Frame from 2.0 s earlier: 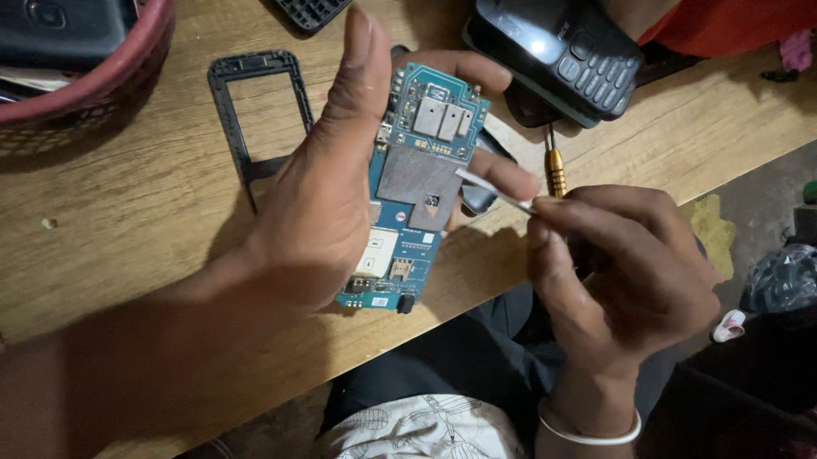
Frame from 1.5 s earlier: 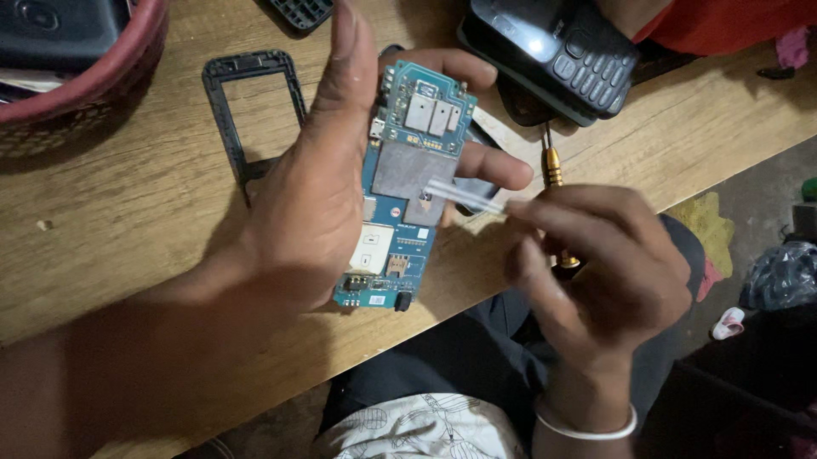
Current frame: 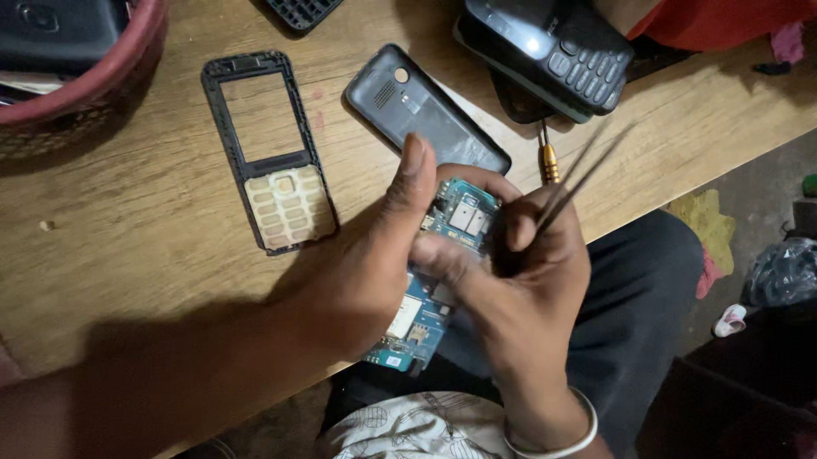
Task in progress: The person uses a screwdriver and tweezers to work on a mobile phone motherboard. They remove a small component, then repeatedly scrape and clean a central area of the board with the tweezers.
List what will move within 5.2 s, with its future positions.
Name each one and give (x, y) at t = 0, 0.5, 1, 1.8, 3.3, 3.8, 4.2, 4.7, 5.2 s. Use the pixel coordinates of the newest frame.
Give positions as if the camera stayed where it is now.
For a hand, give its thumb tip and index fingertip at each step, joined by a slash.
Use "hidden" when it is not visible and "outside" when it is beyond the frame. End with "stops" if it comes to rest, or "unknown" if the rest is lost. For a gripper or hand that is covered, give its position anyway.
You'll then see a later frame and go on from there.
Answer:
blue phone motherboard: (433, 275) (425, 272) (417, 241) (407, 229) (394, 224) stops
metal tweezers: (551, 210) (587, 197) (585, 199) (613, 202) (526, 309) (522, 317) (519, 325) (508, 332) (527, 313)
left hand: (353, 99)/(497, 195) (372, 104)/(505, 198) (350, 64)/(495, 152) (329, 57)/(476, 141) (322, 74)/(445, 133) (317, 79)/(442, 135) (316, 88)/(440, 136) (315, 87)/(437, 138) (314, 82)/(440, 135)
right hand: (440, 248)/(519, 244) (477, 254)/(540, 246) (500, 242)/(538, 235) (661, 205)/(567, 243) (465, 282)/(480, 259) (450, 286)/(468, 257) (441, 290)/(458, 267) (434, 293)/(451, 274) (475, 287)/(483, 259)

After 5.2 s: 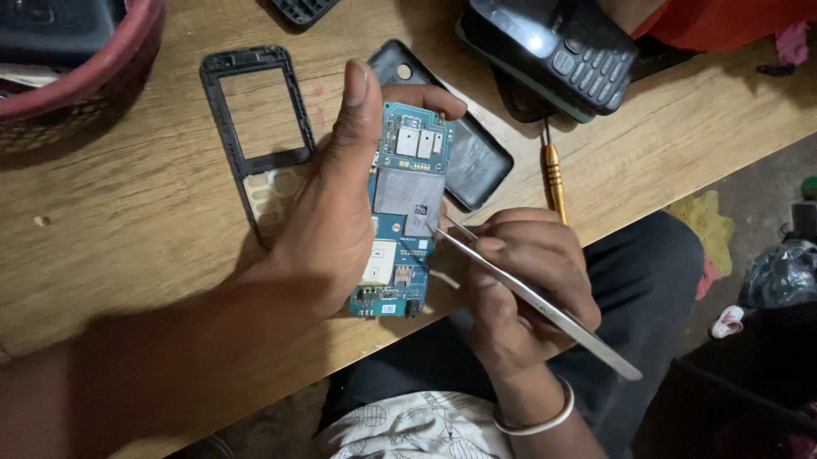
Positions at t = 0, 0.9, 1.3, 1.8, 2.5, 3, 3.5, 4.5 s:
metal tweezers: (536, 301) (470, 323) (478, 313) (471, 316) (475, 309) (471, 314) (475, 315) (468, 323)
right hand: (484, 274)/(492, 247) (432, 280)/(452, 274) (439, 274)/(462, 267) (437, 272)/(456, 264) (436, 268)/(454, 260) (431, 276)/(453, 268) (434, 278)/(456, 270) (432, 283)/(449, 277)

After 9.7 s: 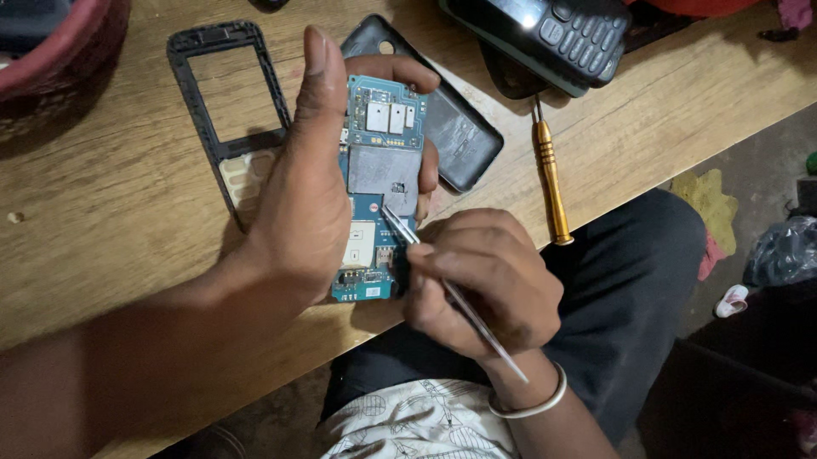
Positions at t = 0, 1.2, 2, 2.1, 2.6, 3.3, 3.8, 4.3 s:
metal tweezers: (453, 293) (458, 286) (457, 285) (455, 288) (455, 288) (460, 296) (460, 295) (475, 293)
left hand: (291, 26)/(425, 92) (292, 20)/(431, 91) (295, 22)/(430, 91) (295, 22)/(428, 96) (292, 21)/(432, 94) (282, 24)/(419, 91) (316, 11)/(453, 71) (287, 13)/(418, 88)
right hand: (418, 257)/(433, 247) (418, 253)/(431, 243) (418, 257)/(431, 240) (416, 257)/(429, 244) (416, 256)/(428, 242) (420, 257)/(433, 250) (425, 252)/(436, 247) (445, 258)/(465, 243)

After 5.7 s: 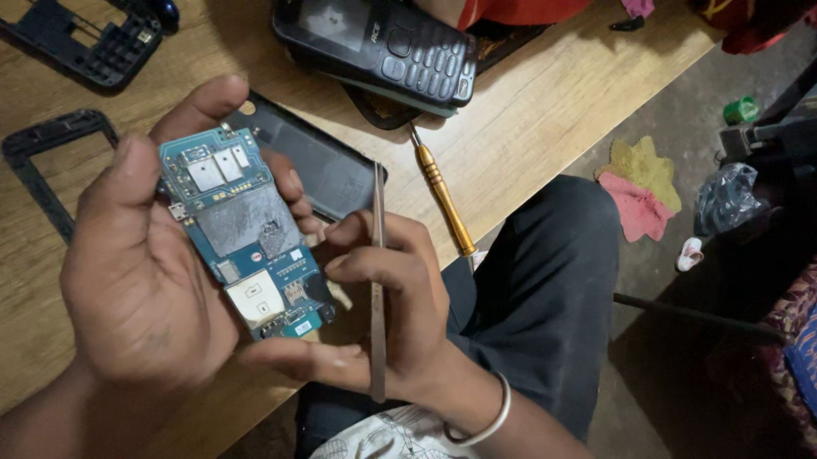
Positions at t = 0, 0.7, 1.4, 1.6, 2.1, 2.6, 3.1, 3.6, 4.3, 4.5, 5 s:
blue phone motherboard: (249, 235) (252, 263) (262, 276) (264, 284) (267, 292) (265, 282) (224, 281) (235, 279) (250, 279) (249, 282) (253, 287)
metal tweezers: (378, 280) (377, 284) (367, 296) (365, 310) (370, 309) (349, 303) (364, 313) (333, 295) (362, 318) (364, 319) (377, 316)
black phone back cover: (304, 156) (304, 156) (304, 156) (304, 156) (286, 168) (292, 161) (296, 154) stops
left hand: (122, 138)/(243, 94) (188, 151)/(294, 128) (271, 211)/(242, 165) (250, 277)/(227, 187) (259, 291)/(250, 179) (258, 263)/(248, 175) (216, 249)/(209, 178) (205, 304)/(233, 175) (241, 287)/(265, 181) (241, 281)/(259, 183) (251, 291)/(264, 185)
right hand: (265, 365)/(345, 261) (310, 295)/(347, 268) (298, 302)/(340, 273) (297, 308)/(338, 288) (304, 303)/(341, 289) (276, 305)/(320, 287) (319, 301)/(318, 261) (313, 303)/(309, 272) (329, 313)/(333, 292) (337, 316)/(338, 298) (341, 321)/(347, 305)

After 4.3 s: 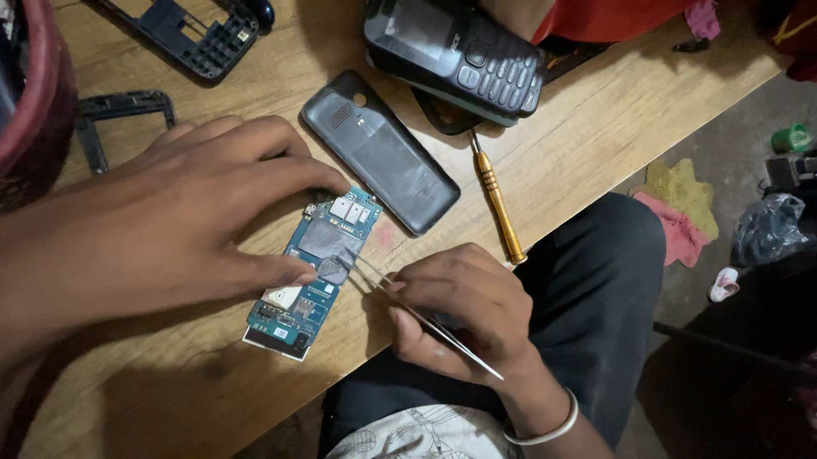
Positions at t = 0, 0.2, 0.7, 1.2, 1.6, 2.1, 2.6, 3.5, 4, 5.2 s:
metal tweezers: (423, 317) (423, 318) (436, 317) (434, 321) (439, 320) (439, 310) (437, 319) (440, 309) (435, 319) (424, 276)
right hand: (390, 309)/(398, 290) (396, 313)/(401, 296) (401, 318)/(409, 304) (401, 316)/(408, 305) (403, 316)/(407, 302) (406, 315)/(410, 301) (408, 314)/(409, 299) (406, 314)/(407, 303) (405, 318)/(406, 301) (432, 309)/(413, 265)

